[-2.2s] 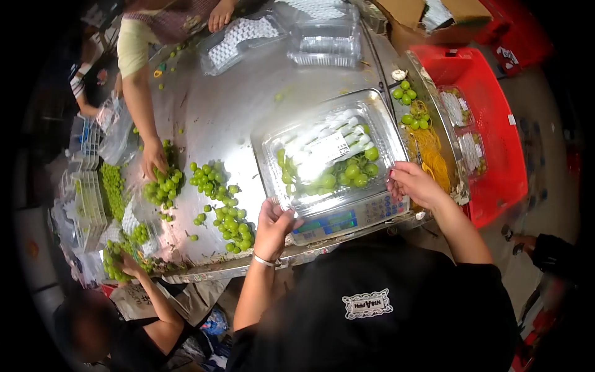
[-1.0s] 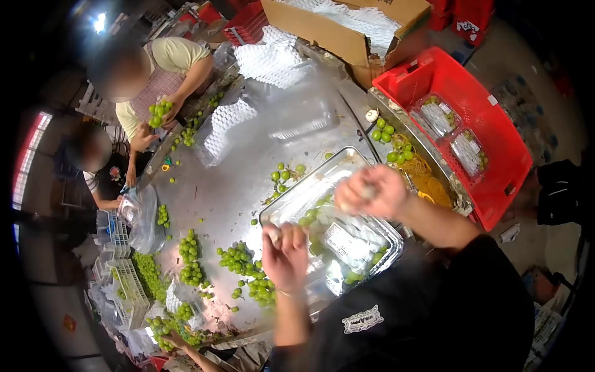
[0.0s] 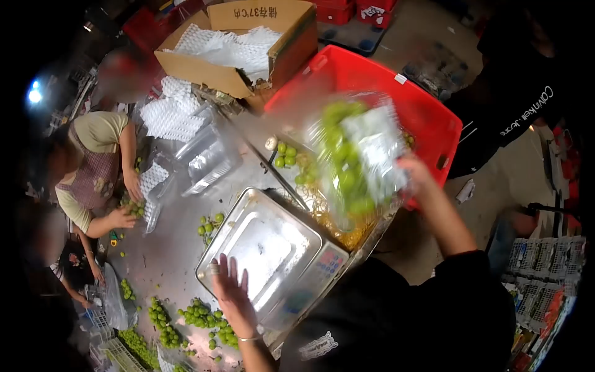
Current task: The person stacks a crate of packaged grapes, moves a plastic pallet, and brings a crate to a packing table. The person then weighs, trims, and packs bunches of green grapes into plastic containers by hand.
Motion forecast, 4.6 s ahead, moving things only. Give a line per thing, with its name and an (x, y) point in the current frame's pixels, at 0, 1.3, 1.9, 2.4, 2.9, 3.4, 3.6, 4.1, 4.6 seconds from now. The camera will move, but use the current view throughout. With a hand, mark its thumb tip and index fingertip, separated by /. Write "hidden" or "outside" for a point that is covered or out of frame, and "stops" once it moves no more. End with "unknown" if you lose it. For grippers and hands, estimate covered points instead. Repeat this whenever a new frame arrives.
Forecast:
closed clear clamshell packed with grapes: (361, 158) (343, 116) (343, 116) (343, 116) hidden hidden hidden hidden hidden
clear plastic clamshell container: hidden (220, 166) (197, 153) (251, 262) (240, 269) stops
white foam net sheet: hidden (181, 142) (285, 121) (230, 215) (235, 288) (210, 277) stops
compact bunch of green grapes: (169, 337) (169, 337) (169, 337) (169, 337) (169, 342) (172, 339) (187, 340) (236, 315) (222, 342)
left hand: (228, 298)/(219, 261) (224, 200)/(226, 194) (180, 171)/(179, 168) (273, 293)/(270, 281) (171, 339)/(169, 343) (168, 345)/(165, 348) (175, 355)/(171, 355) outside/(179, 360) (201, 360)/(194, 336)
right hand: (393, 164)/(382, 146) (199, 141)/(196, 142) (310, 123)/(308, 120) (261, 250)/(245, 251) (251, 297)/(245, 295) (207, 275)/(206, 260) (189, 315)/(187, 304) (218, 312)/(214, 321) (215, 344)/(202, 324)

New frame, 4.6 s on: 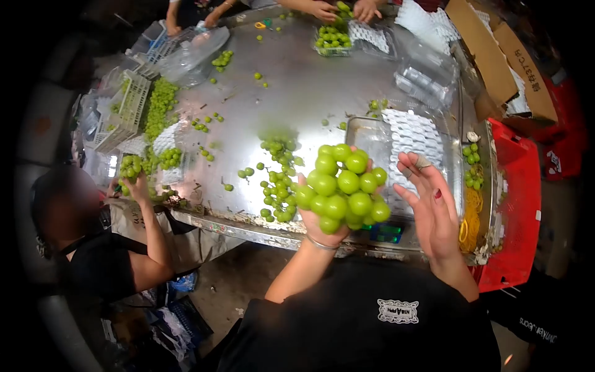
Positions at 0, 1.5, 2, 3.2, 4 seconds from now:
compact bunch of green grapes: (341, 188) (402, 167) stops
small bunch of green grapes: (280, 198) (293, 211) (403, 211) (428, 179) (426, 176)
left hand: (303, 174)/(342, 150) (286, 213)/(283, 209) (292, 190)/(301, 181) (273, 186)/(274, 174) (193, 176)/(192, 177)
right hand: (438, 190)/(415, 159) (404, 194)/(399, 180) (435, 191)/(404, 180) (445, 185)/(442, 169) (297, 213)/(297, 207)

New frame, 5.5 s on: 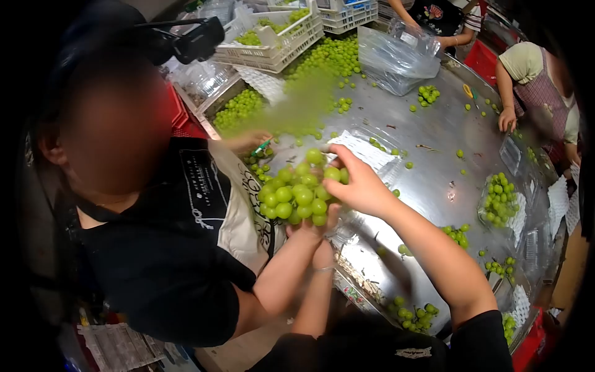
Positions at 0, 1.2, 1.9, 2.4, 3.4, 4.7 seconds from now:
large long bunch of green grapes: (299, 191) (433, 207) (474, 280) (479, 304) (442, 302) (432, 267)
left hand: (314, 207)/(312, 202) (399, 199)/(420, 199) (440, 349)/(457, 337) (413, 310)/(419, 301) (380, 252)/(376, 234) (401, 252)/(402, 238)
right hand: (329, 184)/(330, 155) (470, 214)/(468, 205) (504, 278)/(485, 256) (511, 306)/(492, 291) (463, 300)/(451, 289) (460, 267)/(441, 249)

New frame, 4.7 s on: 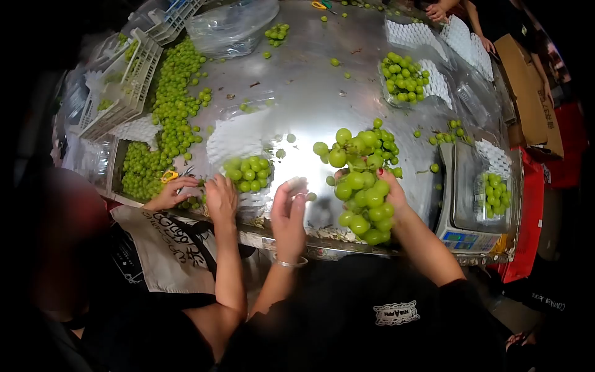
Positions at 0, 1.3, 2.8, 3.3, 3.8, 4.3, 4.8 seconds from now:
large long bunch of green grapes: (359, 184) (180, 46) hidden hidden hidden hidden hidden
clear plastic clamshell with label: (245, 153) (245, 153) (285, 165) (361, 191) (414, 215) (405, 226) (376, 212)
white foam net sheet: (238, 144) (238, 144) (238, 144) (347, 169) (386, 180) (376, 191) (361, 193)
round bunch of green grapes: (247, 173) (247, 173) (247, 173) (367, 203) (438, 229) (427, 243) (424, 212)
left hand: (300, 197)/(298, 180) (158, 31)/(163, 35) (204, 125)/(196, 115) (302, 196)/(284, 190) (408, 254)/(401, 224) (407, 259)/(398, 235) (378, 241)/(365, 214)
right hand: (379, 169)/(348, 164) (337, 74)/(321, 76) (334, 176)/(325, 160) (429, 187)/(417, 170) (481, 244)/(495, 220) (445, 256)/(451, 235) (437, 222)/(439, 207)

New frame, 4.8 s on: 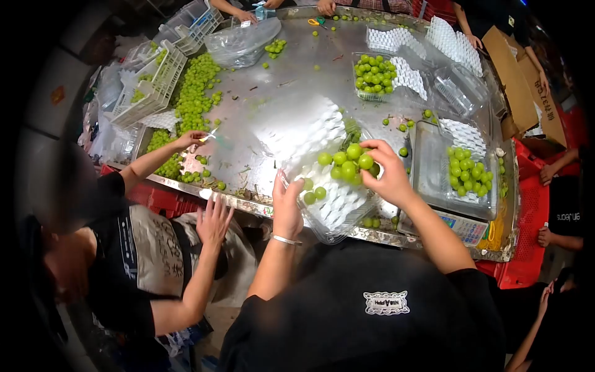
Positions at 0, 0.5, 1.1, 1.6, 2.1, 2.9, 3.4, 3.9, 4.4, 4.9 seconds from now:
clear plastic clamshell with label: (314, 169) (302, 177) (261, 204) (150, 214) (128, 216) (140, 186) (145, 183) (181, 172) (207, 175) (240, 183)
white foam net sheet: (316, 163) (299, 169) (247, 203) (140, 212) (117, 212) (138, 180) (148, 190) (190, 180) (226, 187) (314, 117)
round bunch of green grapes: (351, 164) (355, 163) (274, 182) (157, 146) (146, 64) hidden hidden hidden hidden hidden
pair of loose green grapes: (314, 195) (305, 201) (256, 221) (146, 231) hidden hidden hidden (329, 147) (252, 127) hidden
white sticker label: hidden hidden hidden (123, 196) (112, 222) (126, 188) (138, 165) (164, 153) (196, 155) (230, 146)
left hand: (301, 182)/(296, 163) (289, 195)/(287, 177) (238, 221)/(235, 202) (136, 239)/(136, 234) (110, 236)/(112, 229) (129, 192)/(134, 185) (146, 195)/(148, 189) (174, 190)/(174, 185) (204, 189)/(208, 181) (218, 162)/(223, 152)
right hand: (366, 173)/(364, 158) (381, 140)/(355, 140) (300, 158)/(282, 152) (159, 128)/(155, 133) (141, 61)/(143, 59) (152, 170)/(152, 165) (146, 200)/(147, 195) (332, 129)/(328, 130) (259, 109)/(270, 110) (338, 129)/(341, 119)

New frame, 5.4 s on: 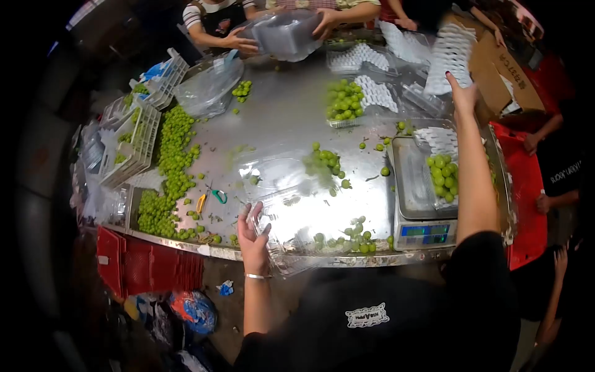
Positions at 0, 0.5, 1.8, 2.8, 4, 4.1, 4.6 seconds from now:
clear plastic clamshell with label: (288, 219) (325, 171) (377, 250) (371, 245) (360, 246) stops
white foam net sheet: (450, 58) (466, 85) stops
white sticker label: (272, 185) (352, 160) (388, 255) (386, 247) (374, 237) stops
left hand: (268, 235)/(251, 206) (279, 213)/(284, 205) (354, 272)/(316, 245) (337, 255)/(312, 228) (332, 252)/(323, 233) stops
right hand: (445, 77)/(458, 80) (400, 164)/(385, 161) (392, 247)/(392, 245) (419, 234)/(414, 219) (388, 242)/(388, 239) (387, 246)/(385, 243) (381, 243)/(383, 238)

